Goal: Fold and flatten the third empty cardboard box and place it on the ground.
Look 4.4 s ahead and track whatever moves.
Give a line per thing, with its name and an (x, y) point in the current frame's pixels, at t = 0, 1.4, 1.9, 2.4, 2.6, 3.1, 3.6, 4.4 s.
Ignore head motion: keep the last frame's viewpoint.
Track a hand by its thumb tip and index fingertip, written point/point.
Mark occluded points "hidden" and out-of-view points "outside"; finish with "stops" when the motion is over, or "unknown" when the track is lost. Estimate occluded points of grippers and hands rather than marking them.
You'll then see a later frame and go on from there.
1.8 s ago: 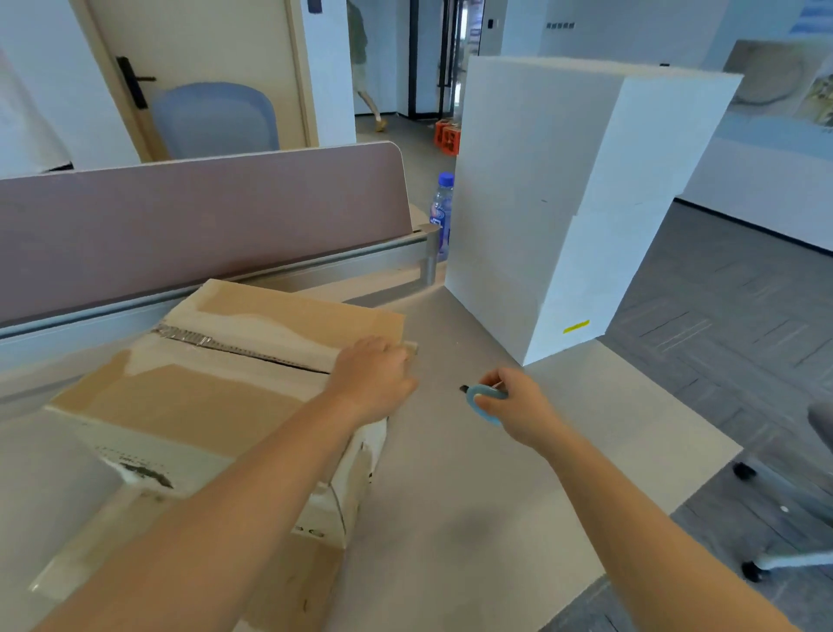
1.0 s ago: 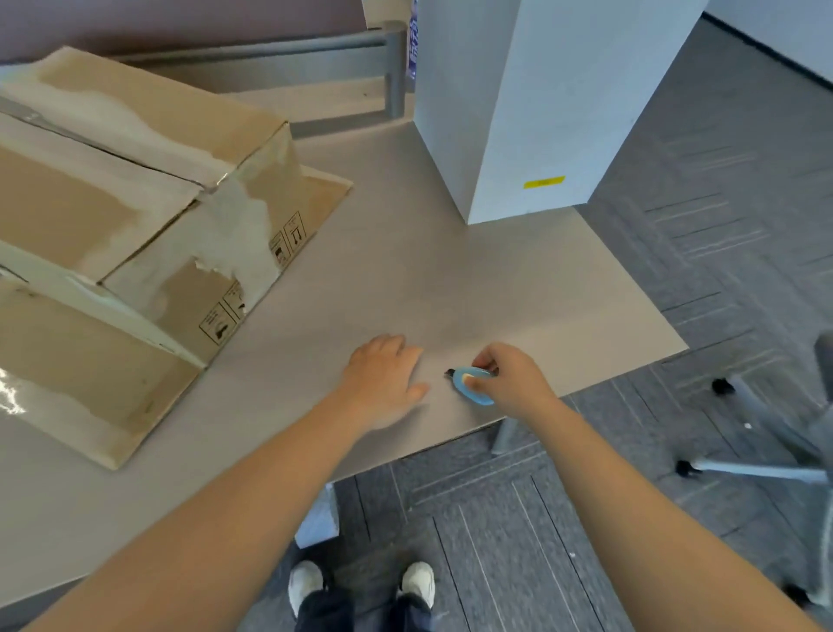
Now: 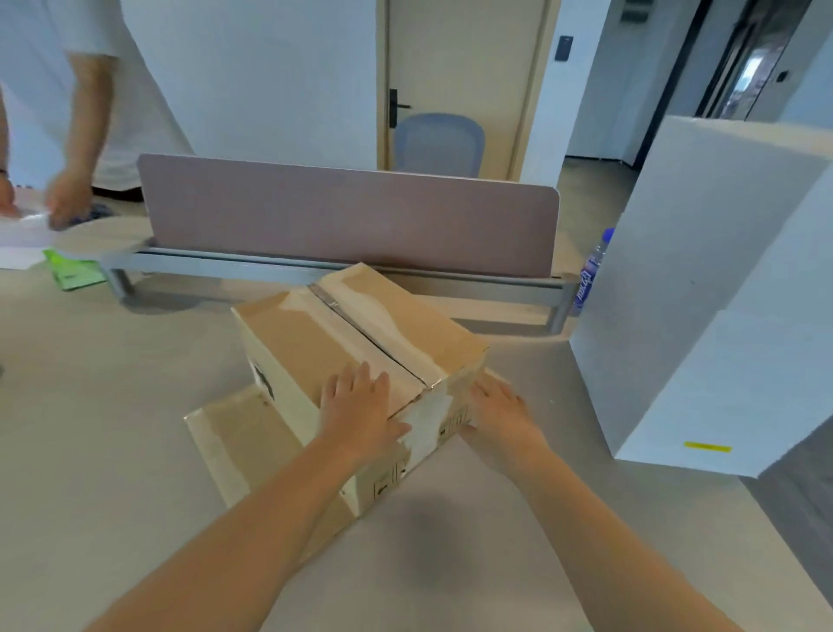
brown cardboard box: (358, 378) (334, 374) (334, 370) (337, 372) (340, 371) (345, 356) (334, 363) (345, 366)
left hand: (409, 415)/(383, 368) (280, 352)/(276, 350) (280, 354)/(272, 342) (258, 347)/(268, 347) (253, 345)/(266, 344) (246, 357)/(250, 319) (254, 362)/(200, 353) (302, 358)/(290, 322)
right hand: (458, 412)/(454, 376) (333, 382)/(354, 363) (322, 389)/(317, 364) (316, 362)/(322, 334) (328, 341)/(330, 324) (346, 307)/(374, 299) (357, 356)/(410, 353) (308, 355)/(344, 336)

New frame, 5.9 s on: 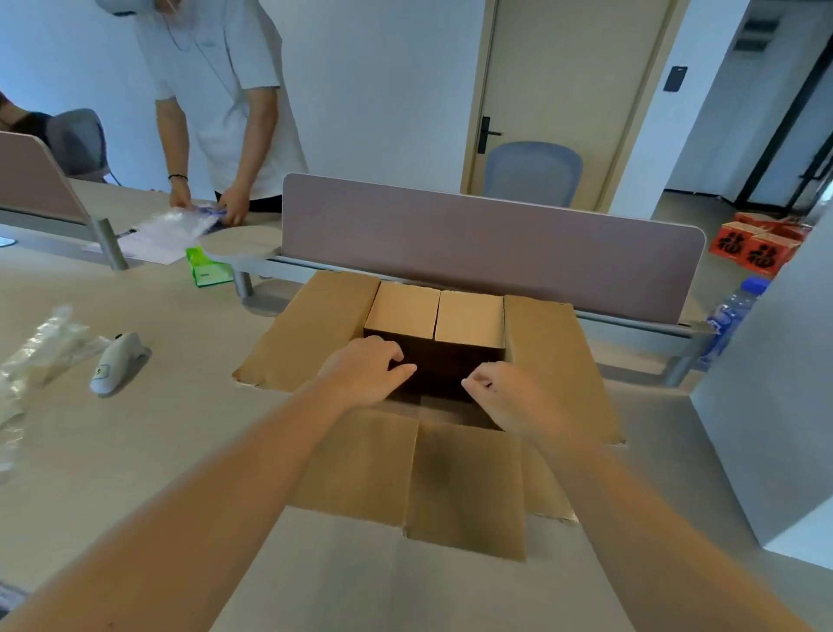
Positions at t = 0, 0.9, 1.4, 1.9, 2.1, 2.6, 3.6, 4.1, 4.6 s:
brown cardboard box: (432, 391) (421, 363) (425, 363) (415, 392) (410, 395) (406, 425) (389, 430) (394, 412) (423, 319)
left hand: (412, 359)/(404, 354) (405, 290)/(404, 250) (406, 293)/(399, 257) (399, 312)/(396, 286) (398, 311)/(392, 281) (357, 468)/(349, 394) (306, 414)/(283, 395) (306, 367)/(304, 375) (325, 238)/(315, 260)
right hand: (460, 375)/(460, 383) (464, 301)/(478, 269) (471, 300)/(499, 270) (470, 323)/(492, 303) (468, 326)/(489, 305) (411, 443)/(438, 404) (470, 463)/(476, 456) (486, 420)/(471, 419) (519, 246)/(534, 250)

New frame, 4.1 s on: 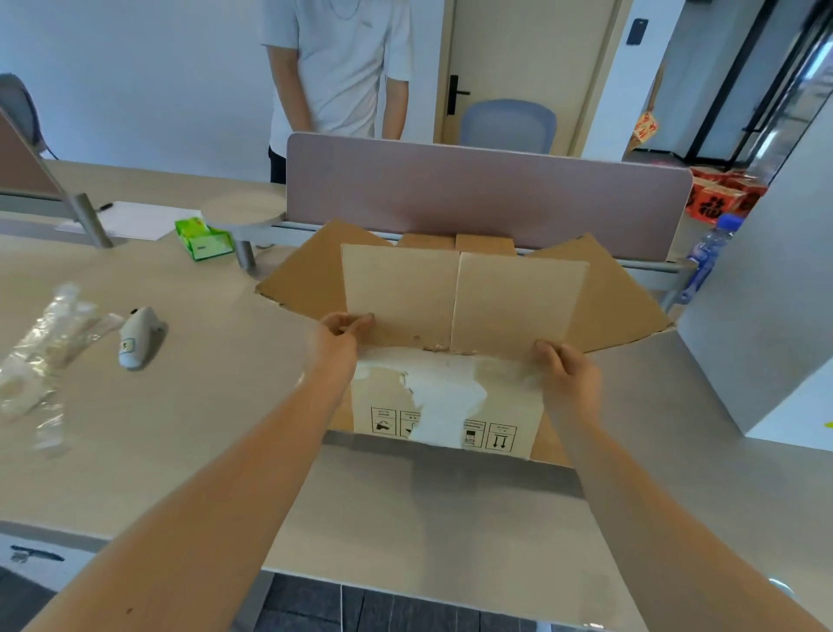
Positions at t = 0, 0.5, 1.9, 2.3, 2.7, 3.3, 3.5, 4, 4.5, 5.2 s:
brown cardboard box: (456, 345) (495, 251) (501, 341) (459, 480) (458, 454) (452, 416) (448, 419) (448, 425) (446, 425) (436, 396)
left hand: (368, 312)/(369, 319) (389, 184)/(384, 205) (233, 252)/(305, 309) (264, 445)/(234, 442) (409, 400)/(382, 368) (443, 378)/(437, 347) (437, 382)/(431, 353) (407, 351)/(401, 346) (392, 350)/(338, 354) (362, 309)/(317, 319)
right hand: (538, 344)/(523, 346) (588, 175)/(597, 179) (369, 366)/(348, 335) (424, 478)/(429, 415) (473, 410)/(484, 367) (462, 381)/(476, 360) (456, 380)/(469, 359) (507, 373)/(526, 368) (522, 384)/(569, 394) (550, 340)/(567, 360)

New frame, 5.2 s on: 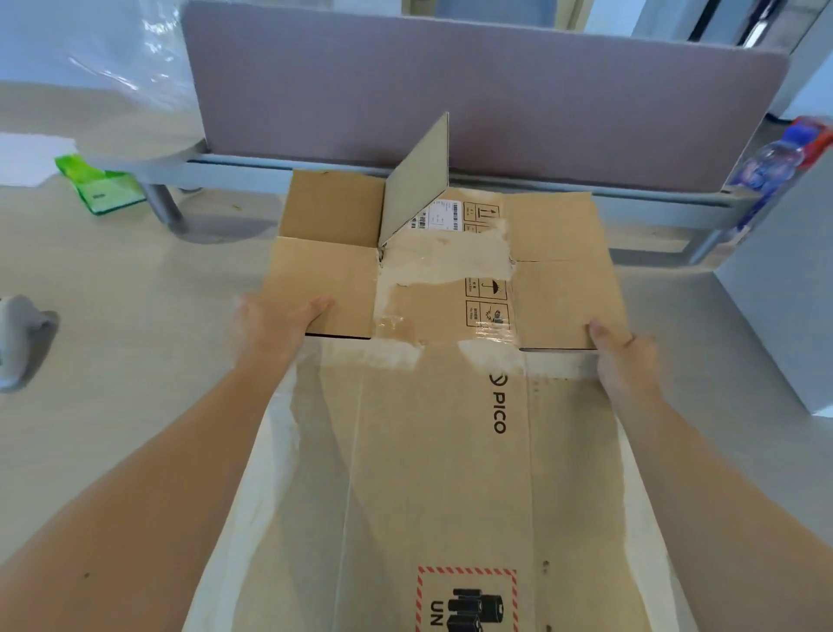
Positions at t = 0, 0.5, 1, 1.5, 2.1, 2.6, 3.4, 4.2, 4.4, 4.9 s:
brown cardboard box: (440, 404) (333, 406) hidden hidden hidden hidden hidden hidden hidden hidden
left hand: (326, 289)/(262, 304) outside unknown
right hand: (592, 317)/(609, 338) (556, 160)/(569, 199) unknown

